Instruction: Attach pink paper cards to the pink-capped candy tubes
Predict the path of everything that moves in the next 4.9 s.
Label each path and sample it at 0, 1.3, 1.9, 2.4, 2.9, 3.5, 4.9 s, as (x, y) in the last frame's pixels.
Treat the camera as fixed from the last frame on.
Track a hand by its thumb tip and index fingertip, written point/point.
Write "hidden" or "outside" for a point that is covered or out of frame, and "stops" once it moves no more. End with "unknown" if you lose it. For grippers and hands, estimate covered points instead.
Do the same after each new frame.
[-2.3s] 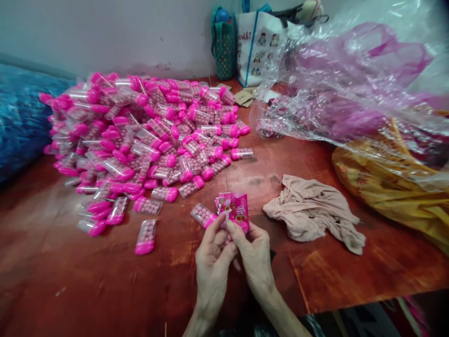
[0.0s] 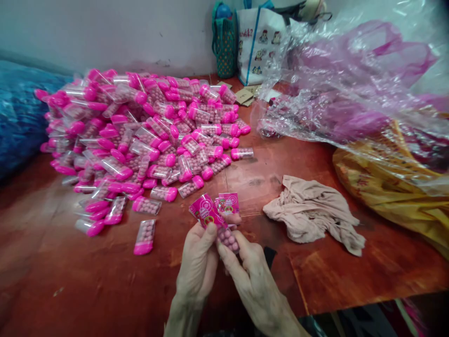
pink-capped candy tube: (226, 237) (228, 241) (228, 236) (225, 235) (228, 231) (239, 234) (248, 269)
pink printed label sleeve: (208, 212) (211, 221) (217, 219) (221, 222) (228, 226) (239, 233) (246, 271)
left hand: (214, 219)/(226, 214) (218, 237)/(226, 218) (222, 234)/(232, 223) (222, 232)/(233, 229) (230, 237)/(237, 225) (241, 249)/(251, 238) (256, 285)/(258, 268)
right hand: (225, 252)/(223, 238) (223, 250)/(216, 247) (223, 248)/(216, 242) (218, 247)/(223, 245) (235, 241)/(229, 229) (237, 243)/(236, 218) (250, 227)/(240, 228)

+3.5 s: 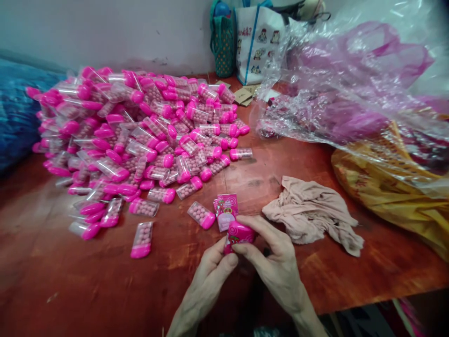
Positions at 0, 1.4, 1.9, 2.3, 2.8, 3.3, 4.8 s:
pink-capped candy tube: (239, 237) (247, 272) hidden hidden hidden hidden hidden
pink printed label sleeve: (238, 236) (246, 274) hidden hidden hidden hidden hidden
left hand: (240, 252)/(250, 240) (256, 288)/(258, 270) unknown
right hand: (236, 246)/(235, 220) (249, 229)/(239, 230) (287, 228)/(284, 222) (291, 236)/(286, 232) (312, 226)/(305, 220) (230, 215)/(233, 219) (236, 223)/(235, 232)

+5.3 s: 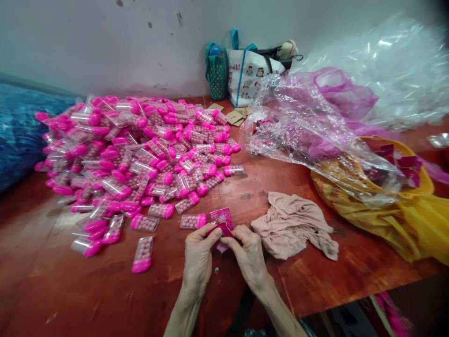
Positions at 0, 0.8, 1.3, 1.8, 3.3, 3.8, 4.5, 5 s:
pink-capped candy tube: (193, 221) (193, 221) (193, 221) (193, 221) (193, 221) (195, 225) (200, 243) (207, 245)
pink printed label sleeve: (222, 226) (222, 231) (219, 232) (215, 233) (192, 259) (158, 249) (164, 242) (178, 239)
left hand: (223, 230)/(219, 226) (227, 230)/(220, 229) (221, 232)/(215, 230) (217, 237)/(212, 229) (184, 253)/(181, 255) (143, 244)/(140, 247) (148, 240)/(146, 241) (167, 237)/(162, 235)
right hand: (225, 236)/(225, 247) (226, 238)/(226, 249) (225, 238)/(219, 244) (226, 238)/(220, 248) (203, 256)/(203, 270) (187, 242)/(186, 247) (198, 249)/(200, 235) (199, 257)/(202, 235)

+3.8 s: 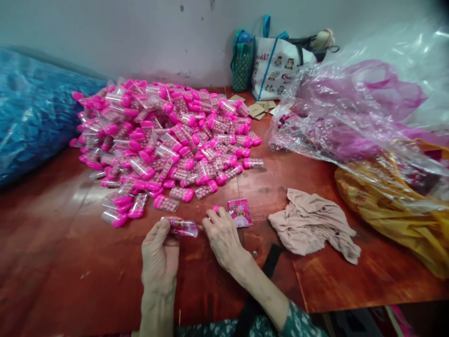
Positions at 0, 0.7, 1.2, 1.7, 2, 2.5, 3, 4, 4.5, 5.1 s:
pink-capped candy tube: (215, 211) (219, 228) (229, 230) (236, 227) (240, 229) (239, 227) (235, 224) (229, 222) (230, 222) (233, 231)
pink printed label sleeve: (180, 227) (185, 222) (199, 220) (211, 217) (216, 216) (215, 212) (214, 206) (222, 203) (225, 214) (223, 221)
left hand: (170, 221)/(167, 223) (173, 218)/(170, 218) (192, 217)/(186, 215) (208, 215)/(204, 212) (213, 214)/(209, 208) (228, 215)/(226, 209) (222, 211)/(230, 211) (228, 213)/(230, 215) (221, 212)/(218, 201) (224, 223)/(217, 215)
right hand: (206, 226)/(204, 230) (218, 233)/(219, 220) (223, 239)/(224, 220) (235, 233)/(230, 215) (241, 234)/(233, 218) (236, 235)/(233, 214) (234, 230)/(235, 226) (229, 237)/(235, 207) (234, 232)/(232, 213) (235, 234)/(229, 221)

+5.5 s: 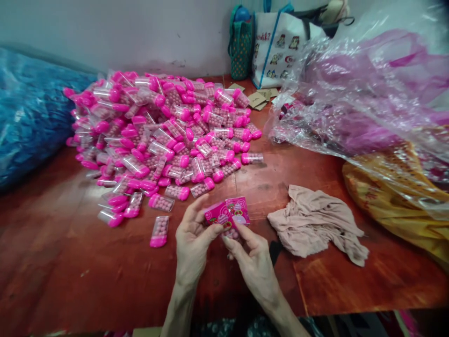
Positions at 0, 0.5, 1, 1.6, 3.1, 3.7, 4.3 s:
left hand: (221, 224)/(209, 202) (222, 222)/(223, 216) (224, 224)/(224, 216) (220, 228)/(220, 220) (178, 250)/(176, 240) (229, 220)/(230, 209) (230, 220)/(230, 208)
right hand: (225, 238)/(220, 227) (221, 244)/(227, 215) (222, 244)/(224, 220) (217, 245)/(219, 225) (239, 217)/(245, 216) (250, 214)/(243, 212) (259, 212)/(250, 217)

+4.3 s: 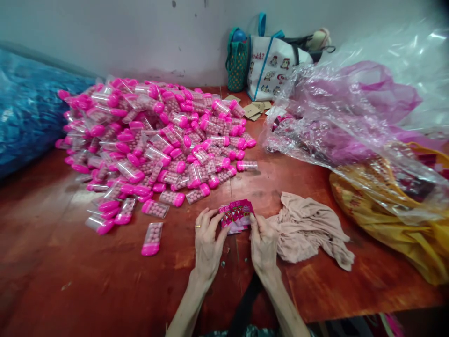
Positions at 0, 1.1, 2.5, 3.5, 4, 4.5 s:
pink printed label sleeve: (235, 218) (234, 225) (230, 221) (206, 225) (206, 217) (207, 217)
pink-capped candy tube: (247, 166) (247, 166) (247, 166) (247, 160) (249, 201) (229, 229)
left hand: (225, 226)/(225, 214) (234, 220)/(235, 218) (220, 219)/(213, 215) (197, 210)/(198, 216) (195, 205)/(197, 209) (197, 205)/(199, 211)
right hand: (254, 218)/(245, 224) (242, 228)/(236, 238) (238, 225)/(231, 233) (246, 168)/(240, 163) (244, 201)/(246, 196) (226, 235)/(228, 220)

